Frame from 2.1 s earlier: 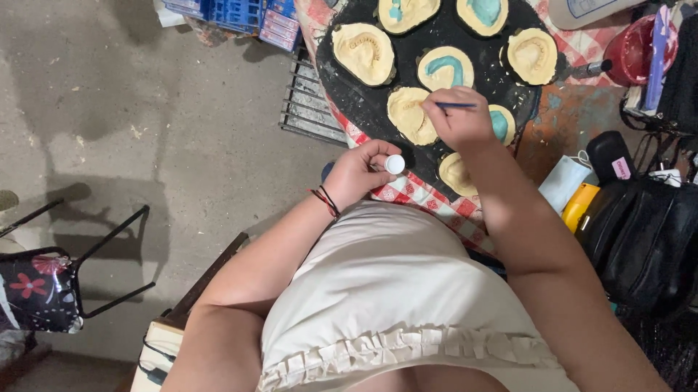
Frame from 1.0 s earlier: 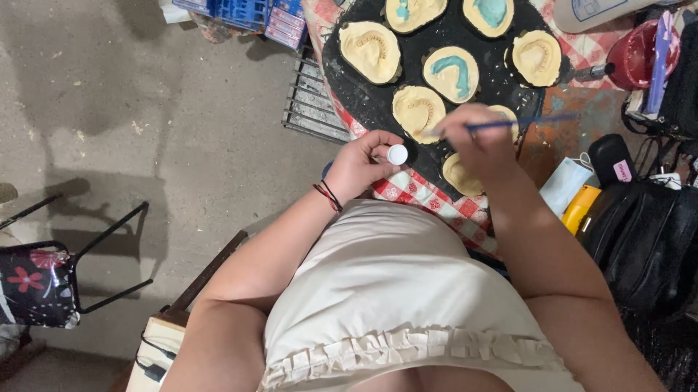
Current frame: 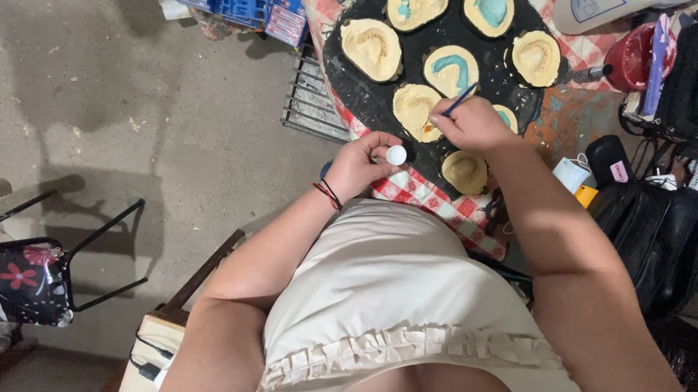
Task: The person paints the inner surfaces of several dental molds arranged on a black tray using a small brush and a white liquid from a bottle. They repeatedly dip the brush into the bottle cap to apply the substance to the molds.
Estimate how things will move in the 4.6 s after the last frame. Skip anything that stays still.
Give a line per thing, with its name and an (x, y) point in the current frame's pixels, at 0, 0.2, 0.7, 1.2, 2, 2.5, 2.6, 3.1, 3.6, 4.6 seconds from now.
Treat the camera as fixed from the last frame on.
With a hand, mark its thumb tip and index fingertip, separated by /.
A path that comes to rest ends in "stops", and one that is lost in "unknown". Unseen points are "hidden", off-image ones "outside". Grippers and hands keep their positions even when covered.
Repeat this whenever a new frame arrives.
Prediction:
blue-handled paintbrush: (450, 108) (453, 105) (451, 97) (447, 93) (451, 97) (501, 69) (519, 63) (540, 110) (471, 104) (467, 110)
right hand: (434, 119)/(435, 121) (435, 117)/(433, 119) (438, 106)/(442, 109) (437, 101)/(441, 103) (439, 101)/(445, 105) (476, 82)/(471, 90) (487, 83)/(487, 63) (517, 103)/(517, 96) (452, 104)/(449, 108) (450, 107)/(452, 111)

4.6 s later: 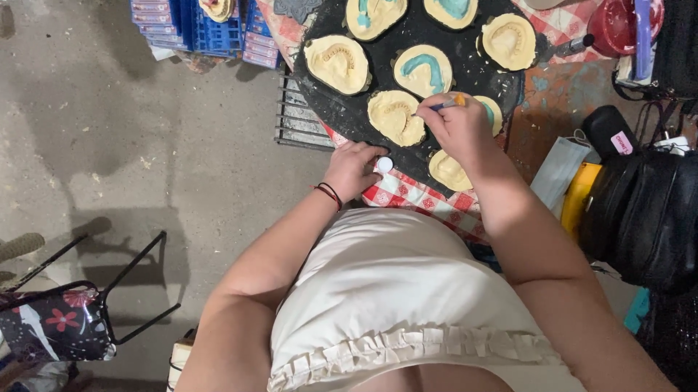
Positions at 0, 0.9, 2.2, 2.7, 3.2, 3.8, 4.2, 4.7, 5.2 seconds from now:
blue-handled paintbrush: (440, 107) (443, 103) (436, 110) (436, 109) (474, 92) (463, 139) (436, 184) (444, 104) (427, 89)
right hand: (422, 107)/(425, 110) (426, 104)/(426, 108) (416, 108)/(420, 111) (416, 108)/(419, 110) (445, 92)/(441, 94) (446, 145)/(442, 140) (417, 180)/(405, 169) (432, 100)/(427, 104) (410, 92)/(411, 95)

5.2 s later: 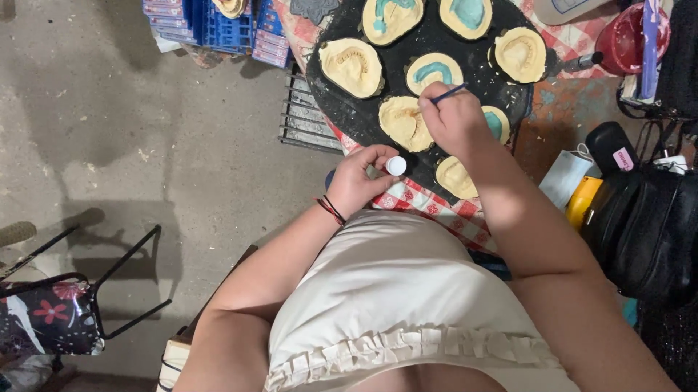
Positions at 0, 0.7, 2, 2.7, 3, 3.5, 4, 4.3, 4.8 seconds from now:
blue-handled paintbrush: (440, 98) (411, 85) (469, 125) (465, 159) (456, 116) (444, 120) (449, 124) (453, 121) (453, 127)
small white bottle cap: (396, 166) (395, 166) (398, 158) (399, 148) (399, 155) stops
left hand: (396, 182)/(394, 156) (397, 182)/(394, 157) (400, 175)/(397, 150) (403, 165)/(397, 139) (401, 172)/(397, 146) stops
right hand: (423, 100)/(423, 103) (405, 97)/(404, 100) (447, 117)/(436, 114) (451, 151)/(434, 148) (432, 112)/(432, 115) (424, 115)/(427, 121) (425, 120)/(429, 126) (428, 118)/(430, 125) (424, 123)/(425, 134)

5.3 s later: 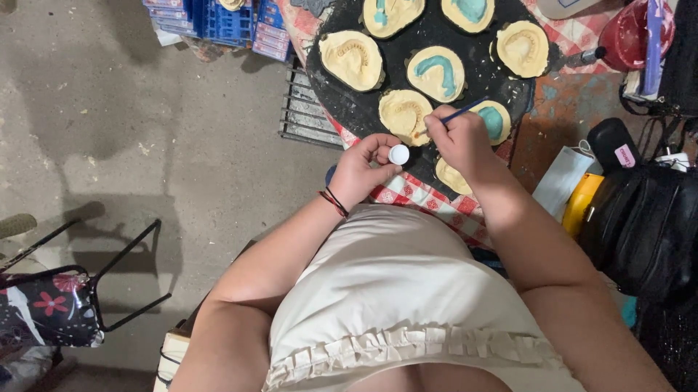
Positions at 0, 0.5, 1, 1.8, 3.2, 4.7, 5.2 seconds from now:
blue-handled paintbrush: (450, 117) (440, 113) (456, 100) (468, 77) (445, 126) (470, 87) (446, 176)
right hand: (428, 117)/(430, 129) (426, 112)/(433, 121) (439, 98)/(443, 95) (448, 81)/(442, 85) (427, 120)/(427, 122) (460, 86)/(450, 89) (423, 165)/(417, 165)

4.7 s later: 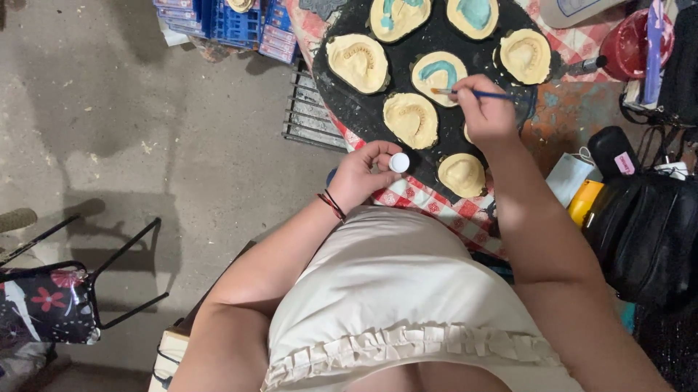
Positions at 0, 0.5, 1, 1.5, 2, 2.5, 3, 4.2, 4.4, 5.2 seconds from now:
blue-handled paintbrush: (473, 93) (448, 179) (472, 140) (481, 51) (469, 52) (498, 44) (478, 60) (463, 163) (459, 161) (473, 75)
small white bottle cap: (399, 162) (403, 150) (405, 145) (398, 150) (400, 152) (402, 153) (403, 155) (413, 138) (411, 140) (409, 150)
left hand: (398, 179)/(399, 154) (405, 167)/(405, 141) (413, 160)/(408, 137) (398, 163)/(394, 143) (399, 165)/(398, 146) (402, 167)/(402, 148) (403, 169)/(402, 150) (415, 153)/(413, 128) (415, 154)/(411, 131) (409, 165)/(408, 144)
right hand: (463, 91)/(454, 94) (427, 167)/(421, 167) (444, 141)/(436, 135) (456, 50)/(452, 56) (444, 51)/(439, 60) (474, 47)/(468, 54) (464, 61)/(462, 74) (431, 149)/(427, 150) (427, 148)/(424, 150) (457, 71)/(462, 88)

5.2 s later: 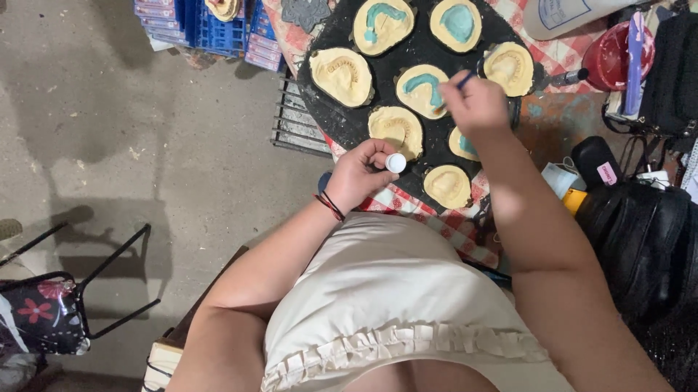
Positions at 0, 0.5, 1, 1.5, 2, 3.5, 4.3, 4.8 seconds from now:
blue-handled paintbrush: (458, 87) (462, 69) (461, 69) (441, 74) (436, 46) (474, 71) (479, 90) (473, 66)
right hand: (442, 84)/(448, 99) (439, 68)/(439, 81) (435, 66)/(430, 74) (422, 71)/(414, 77) (418, 45)/(419, 59) (450, 62)/(445, 63) (459, 87)/(455, 98) (452, 65)/(449, 77)

